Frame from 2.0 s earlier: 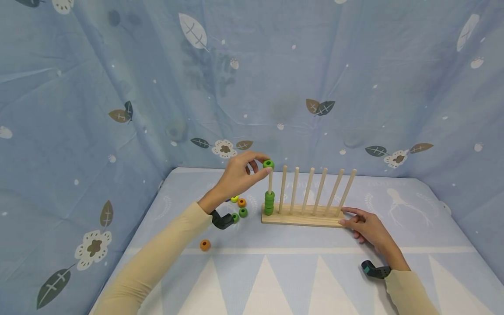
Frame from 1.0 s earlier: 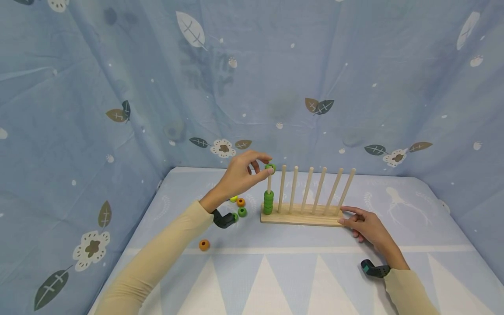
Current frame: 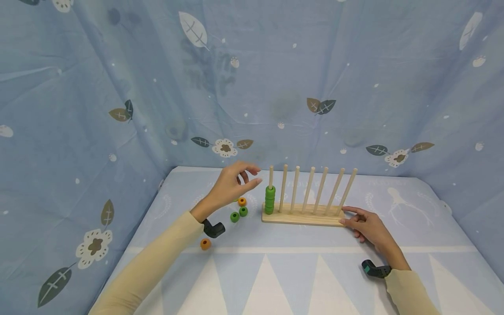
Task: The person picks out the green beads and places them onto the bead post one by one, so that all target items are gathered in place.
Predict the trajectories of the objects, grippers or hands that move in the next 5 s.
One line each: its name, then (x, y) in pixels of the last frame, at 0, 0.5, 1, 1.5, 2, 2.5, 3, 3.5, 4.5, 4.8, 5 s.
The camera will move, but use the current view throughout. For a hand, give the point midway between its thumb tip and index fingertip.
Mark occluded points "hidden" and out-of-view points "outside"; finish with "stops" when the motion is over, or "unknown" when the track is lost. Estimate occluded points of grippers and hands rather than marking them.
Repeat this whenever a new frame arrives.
left hand: (258, 177) (252, 185) (246, 192) (239, 201) (235, 209) (234, 213) (234, 216) stops

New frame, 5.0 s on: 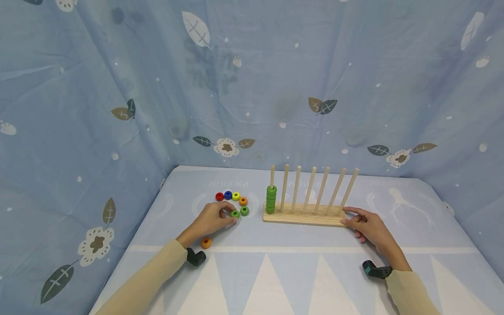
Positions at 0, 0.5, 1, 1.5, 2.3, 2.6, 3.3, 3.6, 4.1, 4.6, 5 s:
green wooden bead: (235, 214) (235, 213) (236, 211) (237, 208) (239, 203) (240, 201) (244, 195) (245, 193) (247, 189) (250, 185) (252, 182)
left hand: (234, 217) (235, 216) (235, 214) (236, 211) (238, 205) (239, 203) (243, 197) (244, 194) (246, 190) (250, 186) (252, 184)

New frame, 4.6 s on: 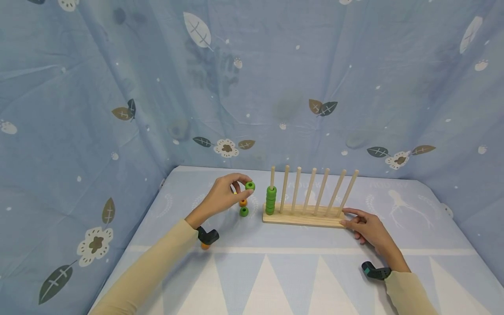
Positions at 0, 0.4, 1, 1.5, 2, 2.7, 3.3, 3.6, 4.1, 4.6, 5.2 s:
green wooden bead: (250, 186) (252, 183) (256, 179) (259, 175) (261, 170) (266, 165) (271, 164) (273, 166) (272, 185) stops
left hand: (250, 187) (252, 185) (256, 180) (259, 175) (261, 171) (265, 166) (271, 165) (272, 166) (268, 170) (262, 179) (258, 188)

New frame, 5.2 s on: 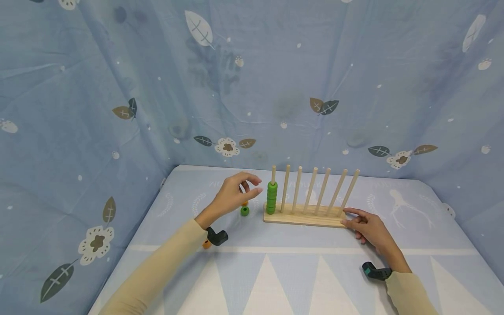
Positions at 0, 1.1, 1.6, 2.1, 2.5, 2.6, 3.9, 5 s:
green wooden bead: (245, 211) (245, 211) (245, 211) (246, 210) (245, 210) (245, 210) (246, 206) (248, 198)
left hand: (259, 187) (247, 200) (246, 208) (246, 211) (245, 211) (246, 211) (245, 208) (247, 200)

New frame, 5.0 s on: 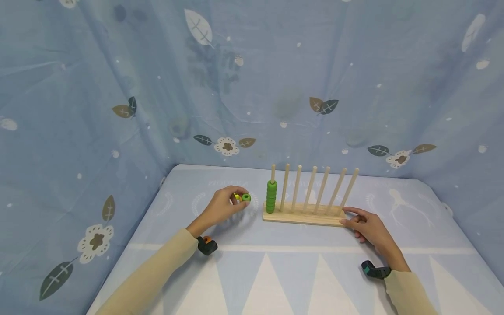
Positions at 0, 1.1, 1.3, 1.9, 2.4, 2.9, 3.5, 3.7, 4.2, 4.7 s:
green wooden bead: (247, 198) (250, 188) (250, 187) (250, 183) (253, 178) (256, 173) (260, 168) (261, 167) (265, 164) (268, 163)
left hand: (246, 199) (249, 189) (250, 187) (250, 184) (253, 179) (256, 175) (259, 170) (260, 168) (264, 165) (268, 163)

